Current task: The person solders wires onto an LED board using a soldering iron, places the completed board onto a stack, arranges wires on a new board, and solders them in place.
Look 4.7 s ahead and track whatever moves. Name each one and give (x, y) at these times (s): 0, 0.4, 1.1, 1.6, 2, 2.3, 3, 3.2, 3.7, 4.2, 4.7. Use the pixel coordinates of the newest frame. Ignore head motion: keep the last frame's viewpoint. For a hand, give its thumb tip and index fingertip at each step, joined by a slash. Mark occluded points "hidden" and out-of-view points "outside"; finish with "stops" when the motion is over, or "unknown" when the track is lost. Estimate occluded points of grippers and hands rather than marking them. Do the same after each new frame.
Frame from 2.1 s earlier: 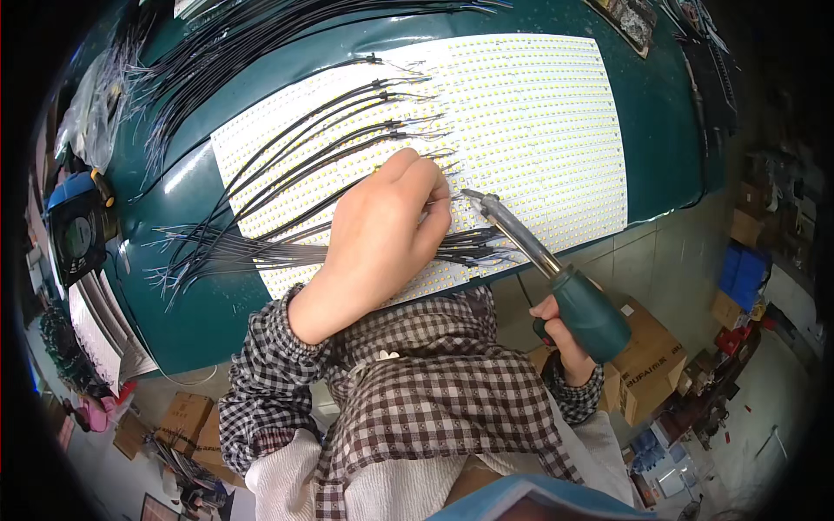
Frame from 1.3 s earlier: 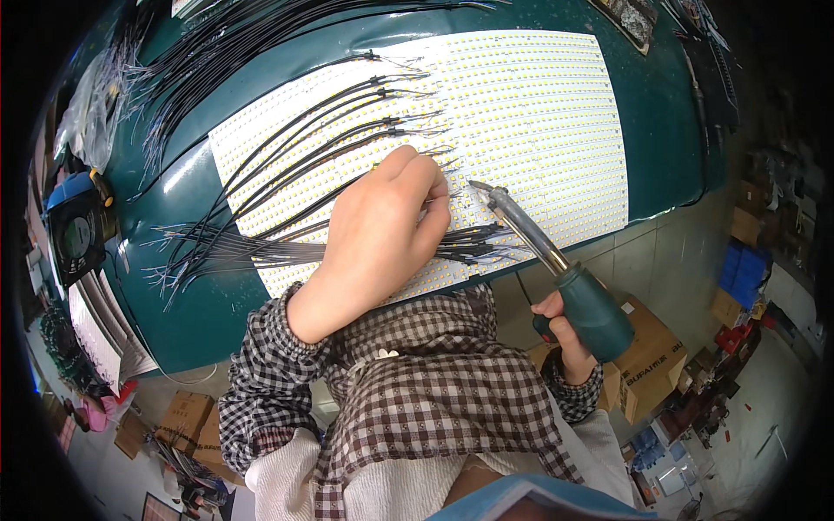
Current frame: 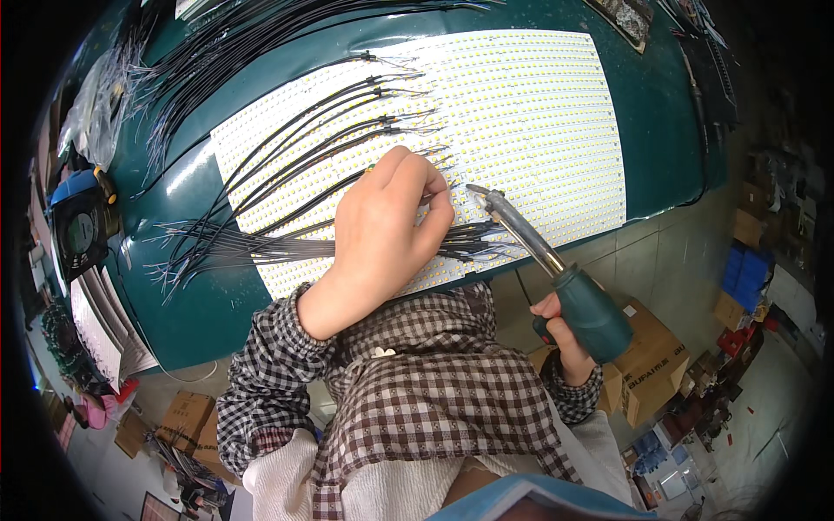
green-handled soldering gun: (572, 283) (568, 280) (573, 280) (588, 280) (603, 282) stops
right hand: (532, 319)/(557, 272) (527, 317)/(552, 270) (531, 319)/(555, 272) (545, 316)/(562, 282) (577, 321)/(565, 305) stops

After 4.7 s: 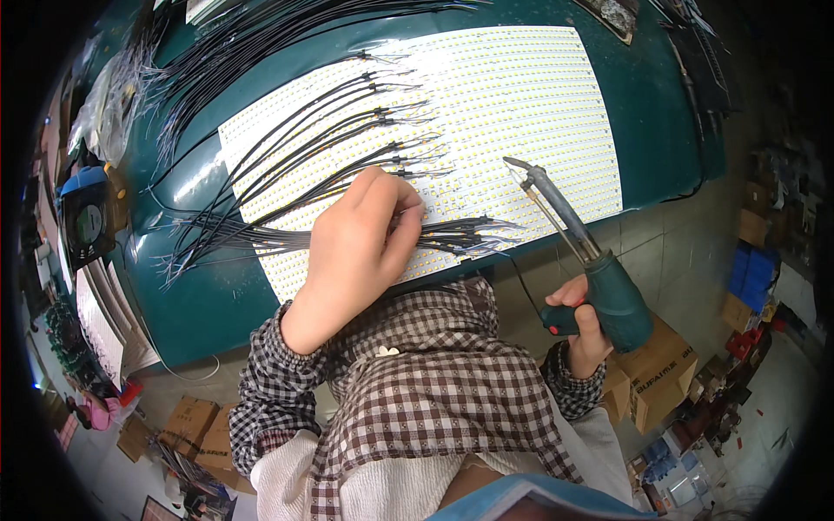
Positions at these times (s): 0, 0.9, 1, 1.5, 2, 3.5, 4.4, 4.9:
green-handled soldering gun: (603, 270) (610, 268) (608, 268) (605, 266) (607, 266) (604, 272) (590, 282) (566, 285)
black wire lead: (300, 232) (314, 228) stops
left hand: (415, 208)/(406, 206) (433, 217)/(428, 215) (433, 217)/(426, 214) (451, 201)/(441, 195) (435, 205)/(431, 204) (437, 198)/(436, 190) (437, 199)/(430, 195) (437, 201)/(432, 196)
right hand: (580, 308)/(568, 293) (589, 307)/(572, 287) (588, 306)/(572, 287) (585, 309)/(568, 288) (588, 307)/(569, 288) (582, 313)/(565, 291) (573, 319)/(558, 298) (528, 324)/(555, 276)

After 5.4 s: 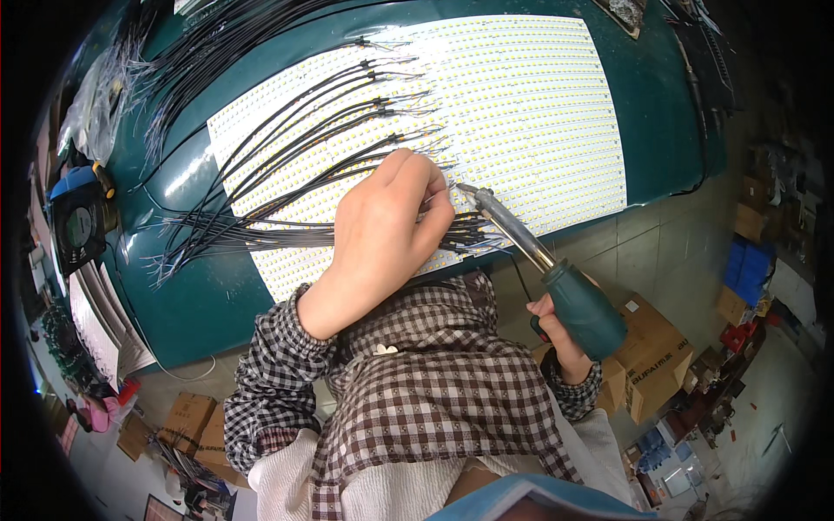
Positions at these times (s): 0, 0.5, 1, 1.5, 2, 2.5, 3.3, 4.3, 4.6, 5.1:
green-handled soldering gun: (563, 279) (571, 280) (578, 275) (585, 274) (579, 278) (572, 280) (568, 278) (597, 273) (614, 271) (639, 264)
bundle of black wires: (301, 238) (301, 238) (301, 238) (301, 238) (301, 238) (301, 238) (301, 238) (301, 238) (298, 238) (259, 211)
right hand: (525, 317)/(549, 274) (531, 319)/(554, 272) (533, 315)/(561, 262) (543, 315)/(569, 261) (539, 318)/(565, 267) (532, 319)/(557, 271) (529, 318)/(556, 269) (569, 310)/(561, 297) (589, 309)/(576, 292) (622, 300)/(602, 280)

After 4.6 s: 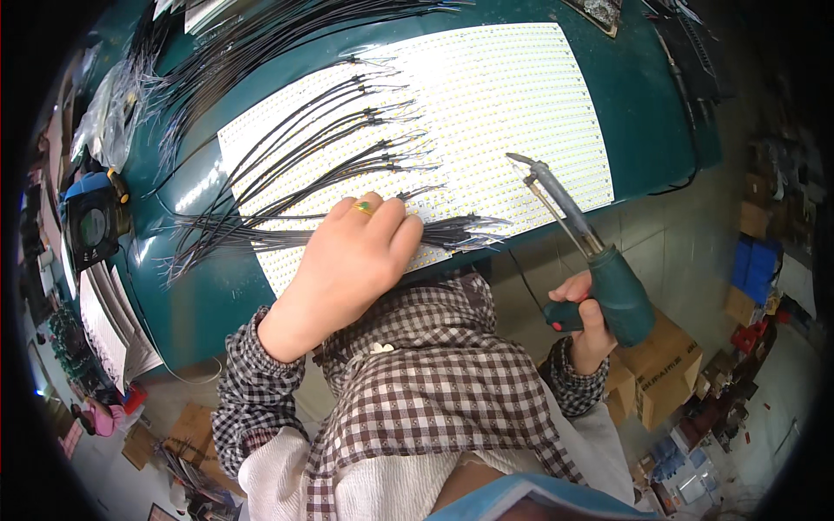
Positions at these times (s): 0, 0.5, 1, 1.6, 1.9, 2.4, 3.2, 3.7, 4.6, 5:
green-handled soldering gun: (606, 264) (631, 256) (628, 262) (618, 267) (606, 271) (568, 281) (569, 271) (562, 286) (549, 284) (549, 284)
bundle of black wires: (300, 240) (264, 215) (321, 186) stops
black wire lead: hidden hidden (401, 202) (325, 237) (321, 263) (323, 253) (311, 257) (320, 262) stops
left hand: (390, 248)/(410, 222) (364, 179)/(367, 169) (357, 216)/(370, 204) (445, 219)/(437, 215) (429, 213)/(423, 206) (430, 203)/(422, 202) (421, 202)/(413, 201) (427, 209)/(421, 208) unknown
right hand: (582, 302)/(570, 288) (616, 292)/(596, 275) (612, 299)/(592, 282) (602, 305)/(584, 287) (589, 314)/(571, 289) (531, 321)/(552, 274) (535, 304)/(550, 262) (528, 323)/(550, 275) (515, 323)/(537, 276) (514, 321)/(533, 281)

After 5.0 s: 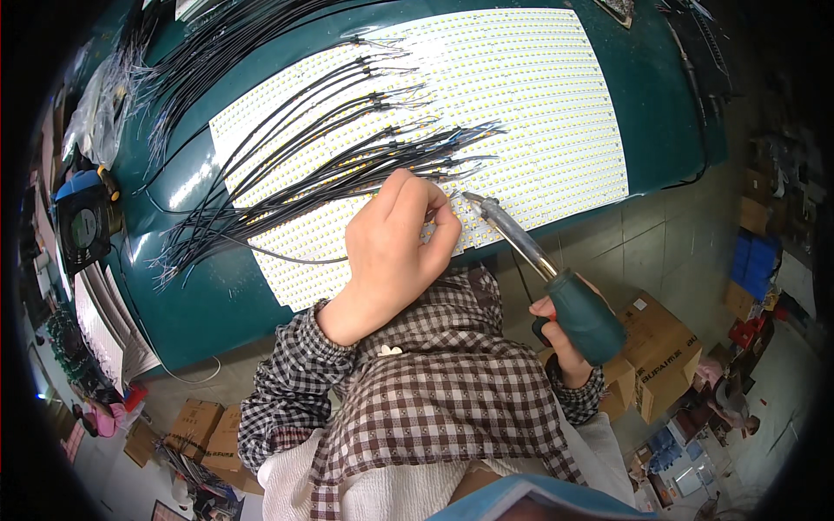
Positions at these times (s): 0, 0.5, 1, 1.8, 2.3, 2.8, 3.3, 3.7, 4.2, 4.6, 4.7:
green-handled soldering gun: (566, 287) (574, 285) (581, 287) (569, 284) (564, 284) (575, 286) (586, 279) (589, 278) (604, 282) stops
right hand: (528, 324)/(549, 283) (537, 325)/(557, 279) (540, 327)/(568, 274) (529, 323)/(556, 275) (526, 322)/(555, 275) (532, 325)/(562, 274) (546, 319)/(571, 269) (550, 317)/(575, 266) (581, 318)/(570, 299) stops

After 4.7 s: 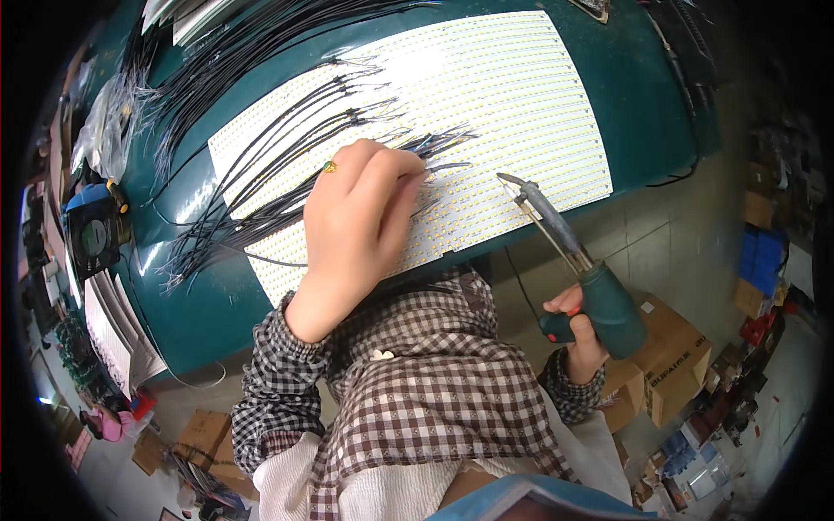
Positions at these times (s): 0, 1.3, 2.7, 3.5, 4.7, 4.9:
green-handled soldering gun: (597, 279) (571, 296) (559, 298) (565, 298) stops
left hand: (418, 183)/(414, 176) (423, 225)/(415, 222) (424, 230)/(420, 232) unknown
right hand: (574, 321)/(563, 300) (531, 336)/(557, 286) (520, 338)/(548, 289) (524, 335)/(549, 289) (532, 339)/(558, 285) (531, 339)/(553, 289)

